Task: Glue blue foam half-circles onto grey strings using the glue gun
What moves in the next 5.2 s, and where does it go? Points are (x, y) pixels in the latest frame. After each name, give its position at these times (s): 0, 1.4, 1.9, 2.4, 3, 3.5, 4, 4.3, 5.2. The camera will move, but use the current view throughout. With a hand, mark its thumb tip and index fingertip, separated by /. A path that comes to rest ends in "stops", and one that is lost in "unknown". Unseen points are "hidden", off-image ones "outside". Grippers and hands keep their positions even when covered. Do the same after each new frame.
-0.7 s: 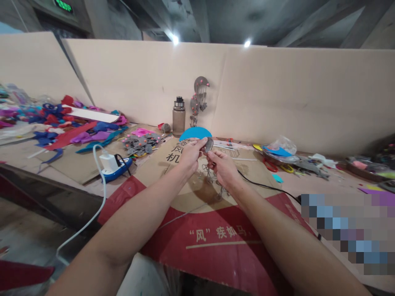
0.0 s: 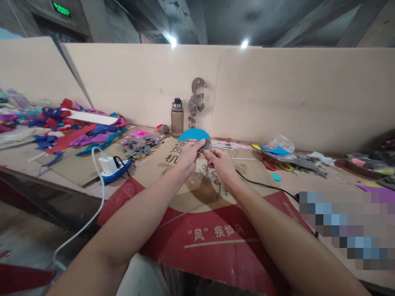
blue foam crescent with grey backing: (195, 135) (187, 134) stops
blue hot glue gun: hidden (237, 141) (220, 146) stops
left hand: (206, 139)/(203, 146) (199, 139)/(195, 147) (195, 138)/(191, 144) stops
right hand: (206, 151)/(207, 157) (232, 156)/(232, 149) (218, 157)/(220, 154) (216, 160)/(219, 160) stops

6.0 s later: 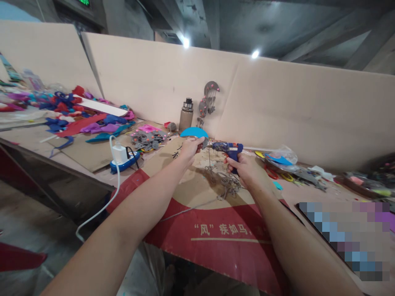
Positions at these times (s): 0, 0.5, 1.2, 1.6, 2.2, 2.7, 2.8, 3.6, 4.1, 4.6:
blue hot glue gun: (229, 149) (229, 149) (230, 148) (229, 148) (231, 148) (229, 148) (229, 148) (227, 150) (227, 151) (239, 158)
right hand: (225, 158)/(228, 158) (226, 158)/(228, 158) (225, 158)/(229, 157) (225, 158)/(228, 156) (226, 157)/(229, 155) (225, 158)/(229, 156) (225, 158)/(229, 156) (223, 159)/(226, 159) (225, 160)/(228, 160) (237, 162)/(241, 166)

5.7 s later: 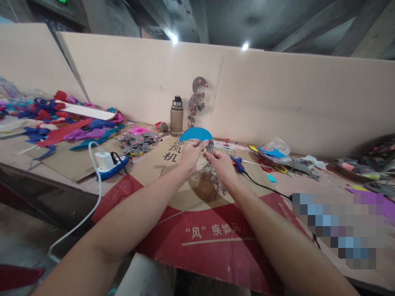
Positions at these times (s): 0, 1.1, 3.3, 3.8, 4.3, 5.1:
blue foam crescent with grey backing: (197, 134) (196, 131) (185, 128) (186, 128) (191, 129) (191, 129)
blue hot glue gun: (238, 164) (238, 164) (232, 140) (220, 142) (219, 144) (219, 145)
left hand: (208, 140)/(205, 148) (205, 139)/(201, 146) (194, 137)/(190, 144) (195, 138)/(192, 145) (198, 141)/(196, 147) (198, 141)/(196, 146)
right hand: (204, 152)/(207, 160) (214, 149)/(214, 150) (226, 151)/(228, 146) (216, 152)/(216, 149) (215, 154)/(214, 147) (216, 153)/(217, 144)

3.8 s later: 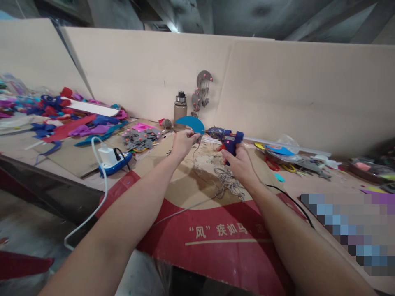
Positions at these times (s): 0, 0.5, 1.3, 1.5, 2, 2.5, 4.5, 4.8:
blue foam crescent with grey backing: (191, 123) (195, 125) (195, 125) (195, 125) (194, 124) (194, 125) (181, 117) (190, 119)
blue hot glue gun: (226, 138) (225, 141) (225, 141) (225, 141) (226, 141) (226, 140) (224, 152) (218, 152)
left hand: (200, 134)/(197, 141) (203, 138)/(200, 144) (202, 137)/(200, 143) (202, 137)/(200, 143) (202, 137)/(199, 143) (202, 136)/(200, 142) (192, 127)/(191, 131) (198, 130)/(196, 134)
right hand: (222, 149)/(222, 146) (220, 151)/(219, 143) (221, 150)/(222, 141) (220, 151)/(223, 141) (222, 150)/(223, 140) (221, 150)/(224, 140) (223, 158)/(227, 161) (218, 146)/(220, 140)

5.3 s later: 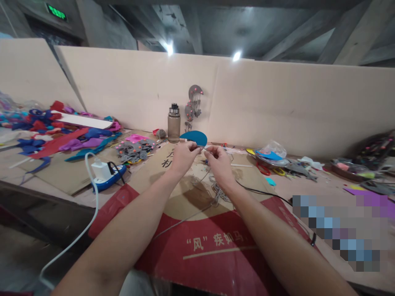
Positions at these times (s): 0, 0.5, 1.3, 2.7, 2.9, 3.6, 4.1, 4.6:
blue foam crescent with grey backing: (195, 136) (197, 138) (200, 138) (217, 142) (215, 139) (207, 132) (204, 131) (208, 135)
blue hot glue gun: (206, 162) (206, 162) (206, 162) (206, 162) (206, 162) (206, 162) (217, 165) (220, 158)
left hand: (202, 148)/(199, 153) (208, 151)/(204, 155) (208, 149)/(206, 153) (211, 155)/(210, 156) (208, 153)/(207, 153) (197, 144)/(196, 144) (194, 141)/(193, 141) (196, 143)/(197, 144)
right hand: (206, 151)/(208, 150) (212, 150)/(211, 152) (214, 149)/(212, 150) (210, 153)/(209, 153) (212, 152)/(215, 152) (211, 156)/(210, 162) (223, 158)/(224, 162) (220, 164)/(224, 166)

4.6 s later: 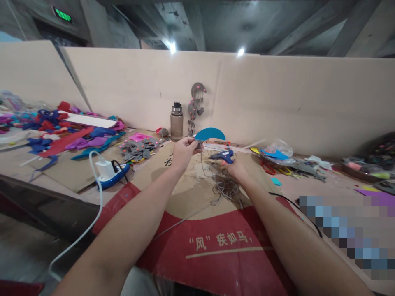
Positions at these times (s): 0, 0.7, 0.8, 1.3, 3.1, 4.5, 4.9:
blue foam crescent with grey backing: (210, 133) (201, 131) (202, 131) (207, 133) (214, 140) (221, 140) (223, 141)
blue hot glue gun: (223, 156) (221, 139) (220, 142) (214, 145) hidden (216, 161) (216, 161)
left hand: (199, 141)/(200, 142) (195, 140)/(195, 141) (195, 139)/(195, 141) (196, 141)/(197, 141) (203, 147)/(205, 145) (210, 146)/(209, 147) (209, 146)/(209, 147)
right hand: (223, 162)/(228, 164) (215, 150)/(217, 145) (213, 152)/(215, 146) (210, 155)/(211, 149) unknown

